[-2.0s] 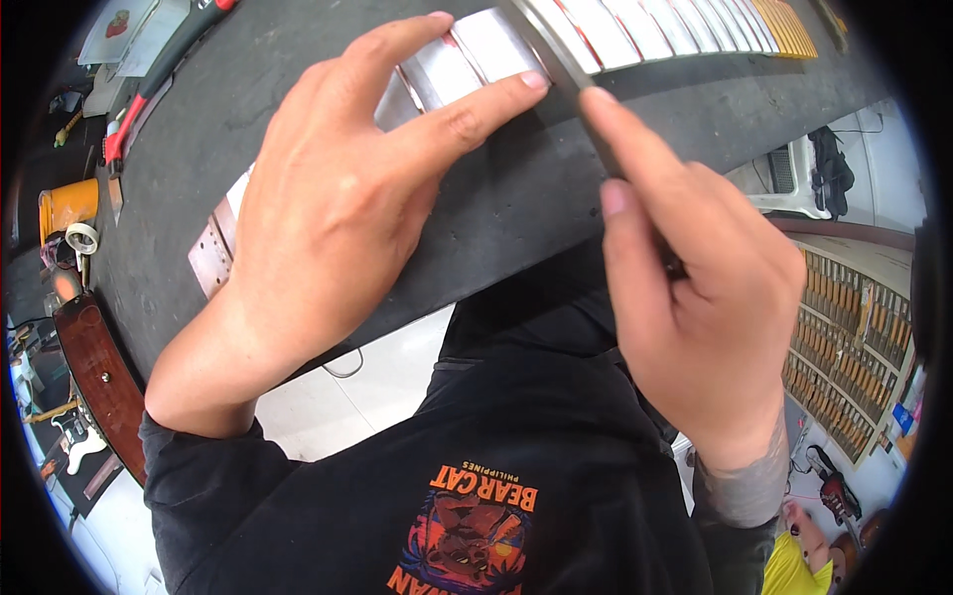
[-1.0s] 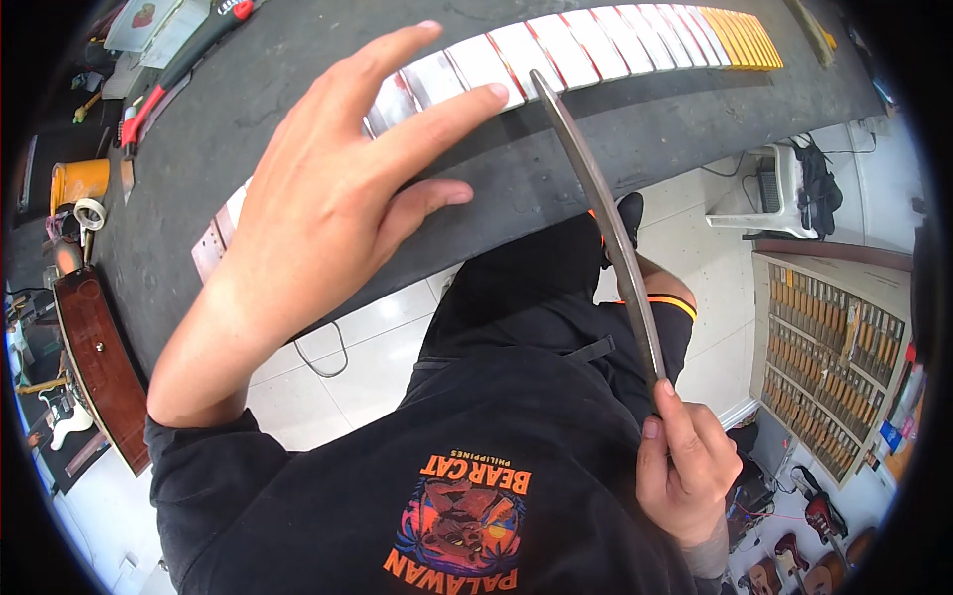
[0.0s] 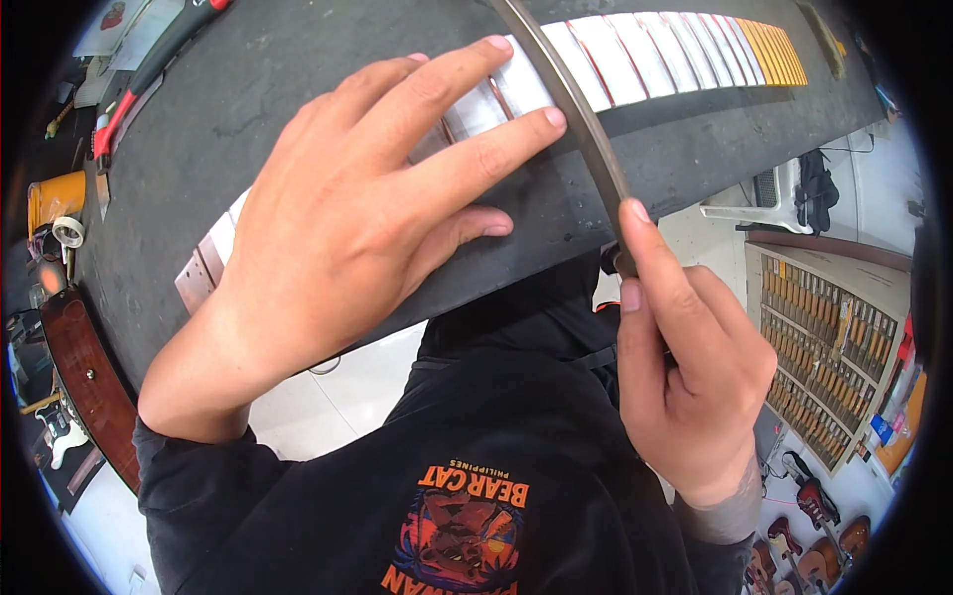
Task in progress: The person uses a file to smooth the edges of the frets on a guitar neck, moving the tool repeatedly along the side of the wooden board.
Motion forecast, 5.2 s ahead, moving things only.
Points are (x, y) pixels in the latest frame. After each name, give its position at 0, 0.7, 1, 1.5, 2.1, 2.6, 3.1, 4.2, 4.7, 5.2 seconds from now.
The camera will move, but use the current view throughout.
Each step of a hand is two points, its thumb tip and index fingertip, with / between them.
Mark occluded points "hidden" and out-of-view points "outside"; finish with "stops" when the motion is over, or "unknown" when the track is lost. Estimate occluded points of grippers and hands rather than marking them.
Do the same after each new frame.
long metal fret file: (588, 131) (586, 141) (616, 235) (593, 154) (573, 119) (602, 185) (679, 195) (616, 198) (600, 172) (567, 102)
right hand: (651, 301)/(636, 219) (642, 315)/(630, 231) (644, 428)/(653, 386) (645, 309)/(637, 234) (643, 289)/(618, 204) (644, 383)/(643, 318) (677, 415)/(691, 365) (645, 385)/(647, 338) (643, 319)/(639, 258) (635, 245)/(607, 154)

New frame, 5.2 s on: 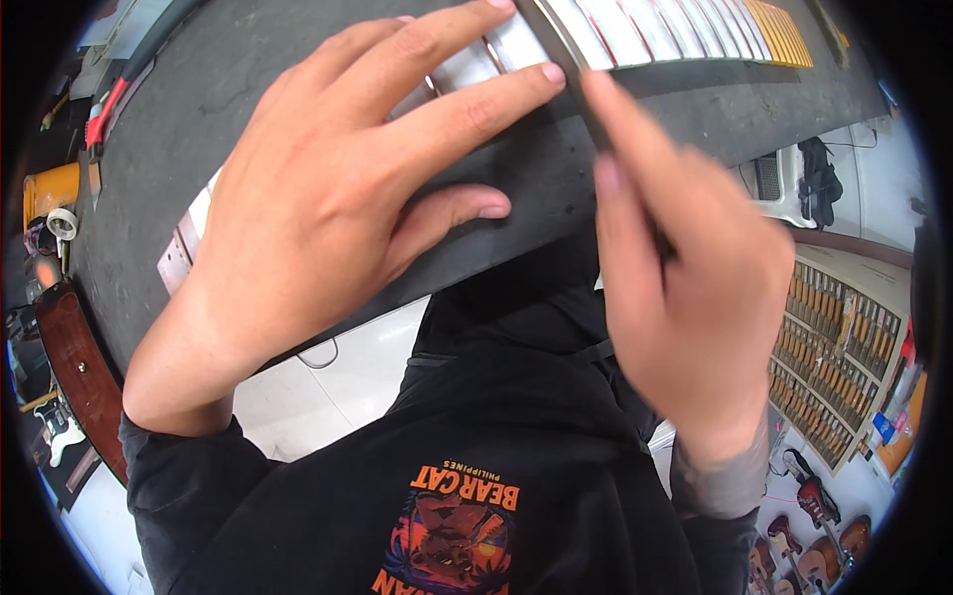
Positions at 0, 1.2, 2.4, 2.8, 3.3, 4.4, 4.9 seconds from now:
long metal fret file: (566, 62) (658, 209) (634, 225) (626, 176) (588, 51) (637, 228) (612, 131)
right hand: (642, 217)/(610, 114) (662, 421)/(675, 377) (653, 421)/(658, 389) (650, 385)/(652, 333) (655, 170)/(629, 83) (651, 427)/(661, 398) (654, 322)/(647, 250)

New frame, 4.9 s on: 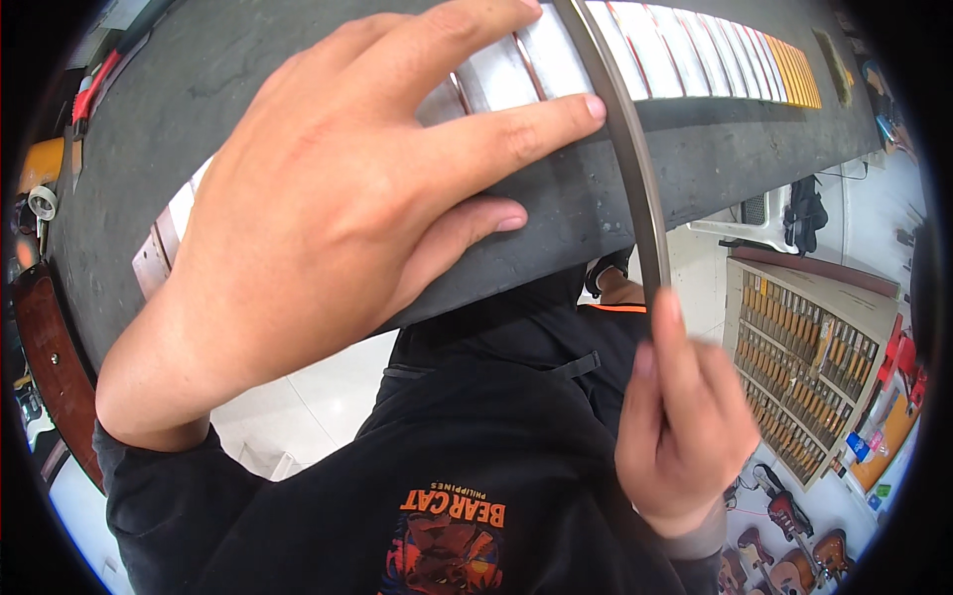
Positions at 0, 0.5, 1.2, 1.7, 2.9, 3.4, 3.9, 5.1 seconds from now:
long metal fret file: (633, 161) (636, 175) (632, 174) (689, 202) (630, 161) (681, 174) (640, 252) (701, 164)
right hand: (653, 354)/(660, 288) (649, 373)/(660, 315) (657, 372)/(665, 304) (674, 401)/(695, 350) (658, 346)/(663, 271) (690, 361)/(708, 296) (638, 445)/(653, 417) (691, 353)/(709, 291)

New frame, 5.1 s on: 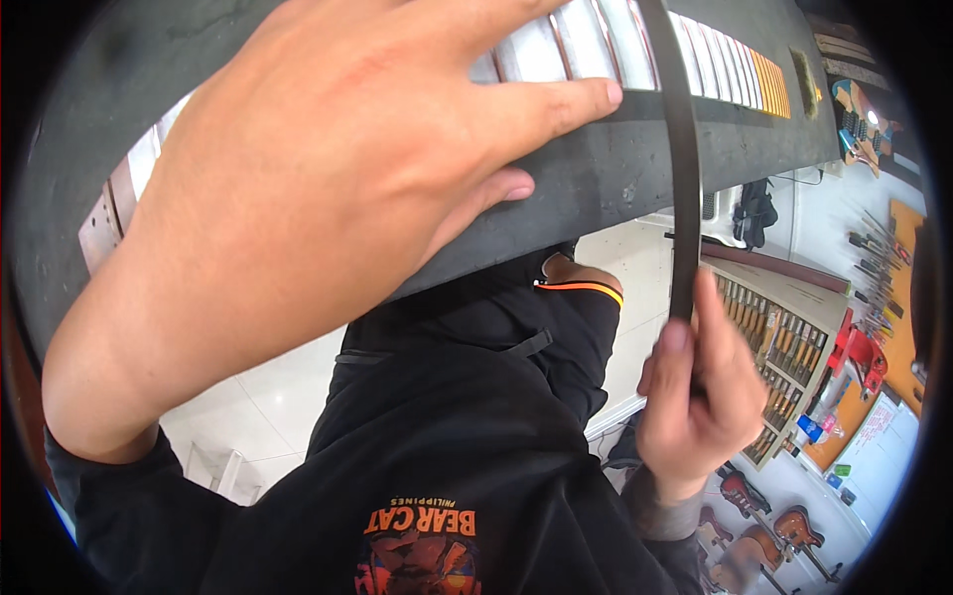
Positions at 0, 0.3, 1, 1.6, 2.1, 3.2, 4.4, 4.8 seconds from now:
long metal fret file: (683, 152) (678, 205) (649, 223) (646, 114) (652, 203) (664, 217) (641, 223) (628, 92)
left hand: (452, 167)/(529, 49) (474, 149)/(558, 30) (516, 146)/(603, 35) (520, 125)/(601, 18) (507, 142)/(602, 31) (452, 142)/(557, 33) (457, 156)/(579, 55) (480, 122)/(600, 28)
right hand: (668, 328)/(689, 268) (633, 411)/(654, 379) (614, 418)/(631, 386) (645, 289)/(661, 220) (615, 399)/(633, 363) (625, 414)/(646, 384) (613, 419)/(630, 390) (654, 249)/(661, 167)

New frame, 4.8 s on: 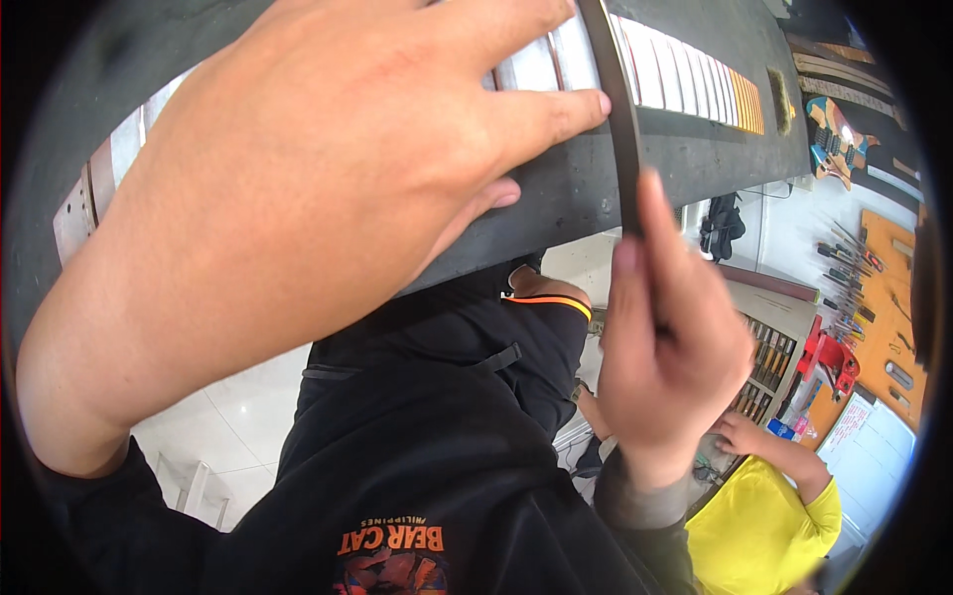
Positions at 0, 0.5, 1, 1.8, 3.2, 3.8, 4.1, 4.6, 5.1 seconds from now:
long metal fret file: (619, 107) (635, 210) (609, 231) (575, 253) (573, 268) (580, 224) (601, 169) (589, 233) (586, 151)
left hand: (480, 126)/(602, 46) (449, 156)/(596, 84) (472, 149)/(604, 111) (416, 147)/(560, 112) (401, 141)/(538, 114) (446, 179)/(592, 121) (435, 184)/(577, 109) (438, 196)/(582, 117) (437, 210)/(574, 117)
right hand: (637, 256)/(647, 178) (607, 411)/(630, 376) (606, 417)/(631, 387) (587, 435)/(613, 406) (597, 444)/(615, 414) (602, 428)/(620, 386) (627, 388)/(643, 325) (607, 435)/(628, 393) (611, 371)/(632, 296)

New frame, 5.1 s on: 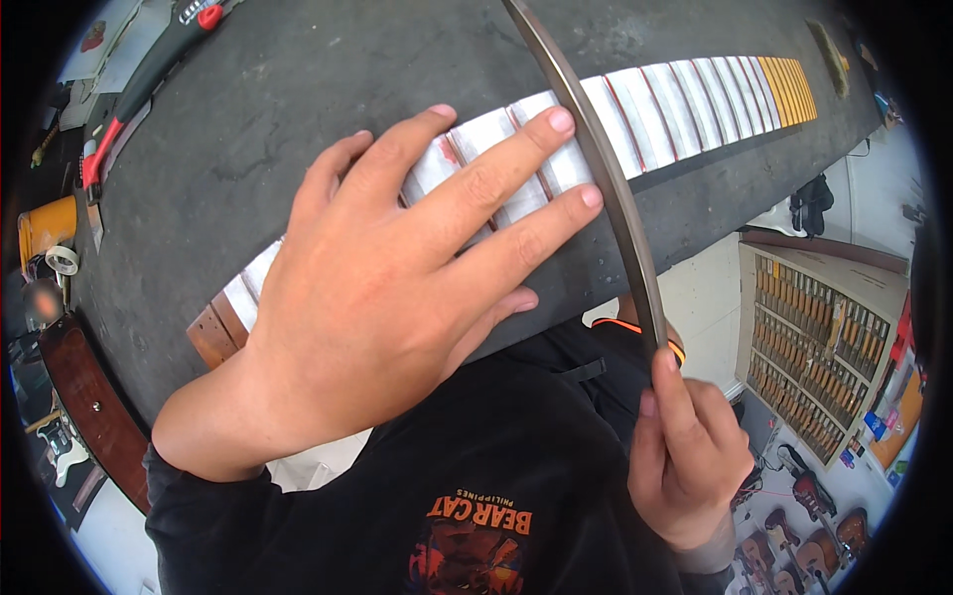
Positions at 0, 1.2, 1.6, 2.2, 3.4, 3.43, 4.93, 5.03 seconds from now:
long metal fret file: (618, 201) (626, 238) (616, 287) (633, 280) (645, 207) (645, 206) (639, 184) (641, 170)
left hand: (479, 299)/(574, 206) (479, 291)/(562, 192) (480, 288)/(562, 194) (489, 279)/(585, 189) (468, 268)/(571, 192) (475, 283)/(571, 195) (474, 242)/(570, 181) (473, 244)/(574, 184)
right hand: (653, 406)/(656, 351) (658, 416)/(665, 374) (653, 459)/(659, 432) (652, 456)/(660, 426) (661, 420)/(667, 370) (660, 416)/(665, 364) (662, 347)/(663, 284) (666, 330)/(671, 264)

